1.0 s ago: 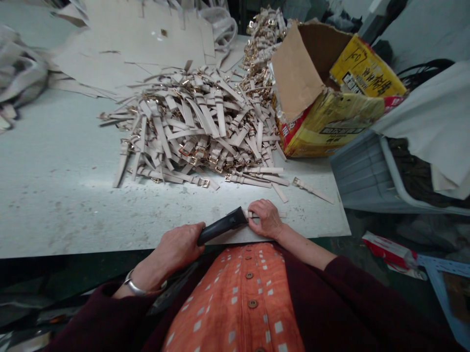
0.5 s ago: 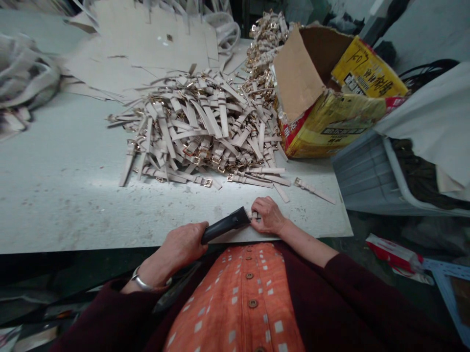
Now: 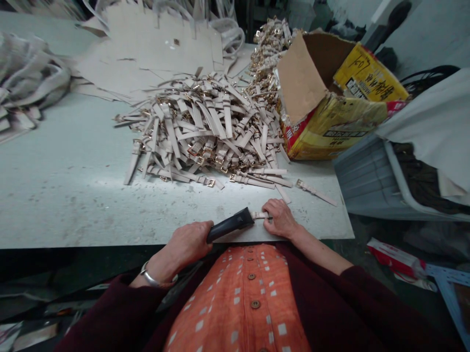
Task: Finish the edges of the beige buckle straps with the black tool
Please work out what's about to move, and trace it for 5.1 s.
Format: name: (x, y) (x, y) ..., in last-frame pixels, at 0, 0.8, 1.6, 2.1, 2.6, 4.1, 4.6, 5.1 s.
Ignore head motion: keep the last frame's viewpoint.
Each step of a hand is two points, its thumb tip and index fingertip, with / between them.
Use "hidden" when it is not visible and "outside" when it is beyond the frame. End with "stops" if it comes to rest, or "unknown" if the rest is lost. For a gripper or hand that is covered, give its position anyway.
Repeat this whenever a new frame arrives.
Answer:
black nozzle tool with hose: (231, 225) (230, 226) (230, 223) (243, 229) (238, 231) (225, 230) (237, 226) (240, 222)
left hand: (205, 244)/(210, 236) (207, 244)/(211, 235) (209, 242)/(212, 235) (222, 246)/(224, 240) (215, 248)/(218, 240) (206, 252)/(205, 246) (217, 247)/(220, 241) (222, 244)/(224, 235)
right hand: (266, 219)/(262, 214) (258, 216)/(260, 218) (264, 219)/(260, 214) (268, 216)/(259, 204) (270, 215)/(262, 198) (266, 226)/(261, 228) (269, 224)/(266, 229) (265, 224)/(261, 210)

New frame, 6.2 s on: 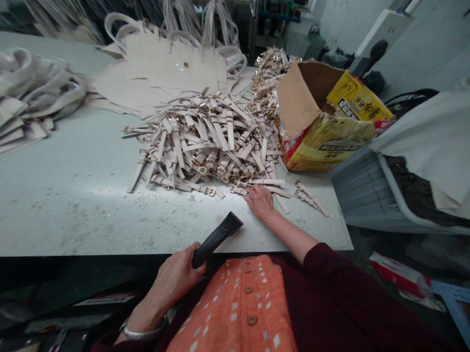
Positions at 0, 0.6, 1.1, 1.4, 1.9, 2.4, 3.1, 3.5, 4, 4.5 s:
black nozzle tool with hose: (217, 238) (219, 238) (224, 233) (229, 231) (227, 232) (227, 234) (244, 228) (246, 228) (227, 230) (223, 222)
beige buckle strap: (248, 194) (257, 222) (259, 223) (259, 222) (260, 222) (261, 223) (268, 222) (268, 222) (264, 223) (279, 213)
left hand: (202, 263)/(202, 257) (199, 260)/(201, 253) (203, 252)/(206, 241) (206, 251)/(209, 241) (205, 253)/(207, 243) (205, 255)/(207, 246) (222, 243)/(225, 236) (222, 244)/(225, 236) (205, 247)/(207, 239) (206, 244)/(205, 237)
right hand: (246, 198)/(246, 191) (256, 226)/(253, 221) (260, 225)/(256, 223) (256, 225)/(253, 222) (257, 226)/(255, 227) (261, 228)/(258, 223) (266, 230)/(260, 212) (270, 230)/(260, 210) (261, 229)/(257, 214) (278, 216)/(277, 205)

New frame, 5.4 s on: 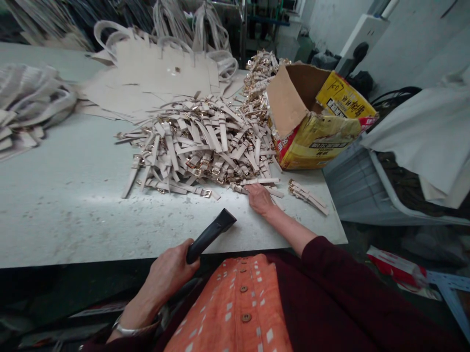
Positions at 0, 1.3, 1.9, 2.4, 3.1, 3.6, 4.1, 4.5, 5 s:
black nozzle tool with hose: (211, 234) (200, 233) (224, 234) (228, 234) (226, 237) (222, 241) (221, 241) (226, 237) (232, 234)
beige buckle strap: (256, 191) (249, 220) (259, 222) (259, 226) (259, 225) (257, 224) (256, 224) (260, 223) (263, 225)
left hand: (195, 258)/(195, 252) (186, 258)/(184, 255) (202, 254)/(205, 246) (206, 252)/(209, 243) (202, 256)/(206, 248) (200, 262)/(203, 252) (197, 264)/(201, 255) (200, 254)/(206, 246) (207, 252)/(212, 243)
right hand: (251, 194)/(245, 190) (247, 223)/(236, 216) (255, 226)/(252, 219) (254, 225)/(255, 226) (252, 222)/(250, 223) (248, 222)/(249, 223) (246, 225)/(239, 220) (259, 228)/(256, 221) (259, 229)/(258, 223)

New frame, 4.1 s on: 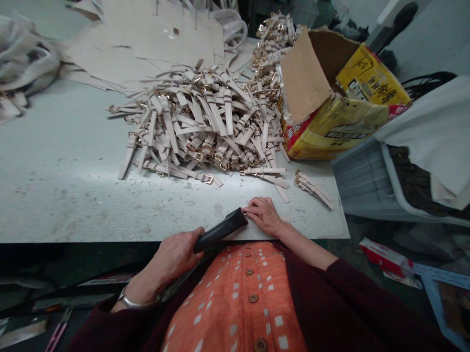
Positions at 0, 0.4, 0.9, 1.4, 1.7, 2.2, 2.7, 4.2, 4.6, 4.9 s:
black nozzle tool with hose: (222, 230) (227, 226) (234, 223) (234, 223) (234, 224) (245, 223) (249, 220) (219, 219) (219, 222) (215, 223)
beige buckle strap: (258, 214) (262, 214) (265, 215) (266, 215) (265, 215) (268, 215) (270, 215) (310, 188) (310, 192) (310, 192)
left hand: (197, 251)/(202, 242) (201, 242)/(207, 234) (208, 240)/(213, 231) (208, 240)/(213, 232) (209, 243)/(212, 235) (223, 236)/(227, 228) (224, 232)/(227, 226) (199, 242)/(200, 234) (200, 245)/(200, 241) (196, 249)/(196, 244)
right hand: (248, 215)/(241, 209) (261, 219)/(259, 211) (261, 219)/(261, 214) (264, 218)/(262, 214) (262, 218)/(260, 214) (267, 219)/(262, 213) (270, 220)/(263, 212) (306, 191)/(306, 185) (261, 176)/(257, 168) (256, 175)/(254, 171)

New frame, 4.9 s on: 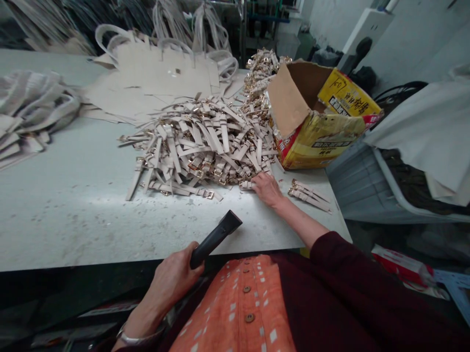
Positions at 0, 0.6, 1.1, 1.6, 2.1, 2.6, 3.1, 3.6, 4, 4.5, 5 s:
black nozzle tool with hose: (217, 237) (223, 241) (223, 236) (229, 235) (229, 235) (232, 238) (247, 229) (247, 228) (224, 233) (225, 226) (223, 232)
beige buckle strap: (258, 186) (260, 226) (261, 226) (260, 225) (261, 222) (266, 223) (269, 223) (270, 223) (265, 224) (275, 213) (304, 196)
left hand: (199, 264)/(199, 259) (200, 261)/(203, 254) (203, 255)/(207, 243) (207, 256)/(211, 245) (207, 257)/(210, 247) (210, 257)/(213, 248) (223, 245)/(225, 237) (226, 244)/(228, 235) (203, 251)/(205, 242) (209, 247)/(209, 240) (205, 256)/(206, 248)
right hand: (253, 187)/(251, 183) (258, 229)/(255, 223) (258, 228)/(255, 223) (255, 226)/(256, 227) (263, 213)/(262, 216) (273, 220)/(270, 218) (269, 227)/(264, 217) (269, 228)/(265, 215) (263, 229)/(263, 221) (276, 215)/(275, 210) (288, 197)/(287, 189)

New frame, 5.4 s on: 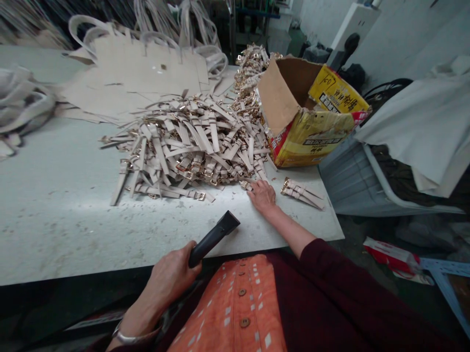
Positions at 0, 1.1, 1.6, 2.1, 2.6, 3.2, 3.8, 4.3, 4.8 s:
black nozzle tool with hose: (214, 237) (221, 234) (222, 237) (229, 233) (232, 232) (220, 233) (226, 241) stops
beige buckle strap: (257, 192) (253, 221) (257, 222) (258, 223) (259, 222) (256, 222) (257, 229) stops
left hand: (197, 262)/(197, 257) (200, 258)/(202, 247) (199, 258)/(202, 247) (205, 254)/(209, 245) (208, 253)/(211, 244) (197, 257)/(199, 247) (202, 261)/(206, 251) stops
right hand: (249, 193)/(250, 188) (252, 225)/(248, 221) (257, 226)/(253, 222) (257, 226)/(253, 222) (263, 226)/(256, 219) (259, 222)/(256, 223) (253, 230)/(252, 227) (252, 229)/(254, 229) (254, 214)/(253, 214)

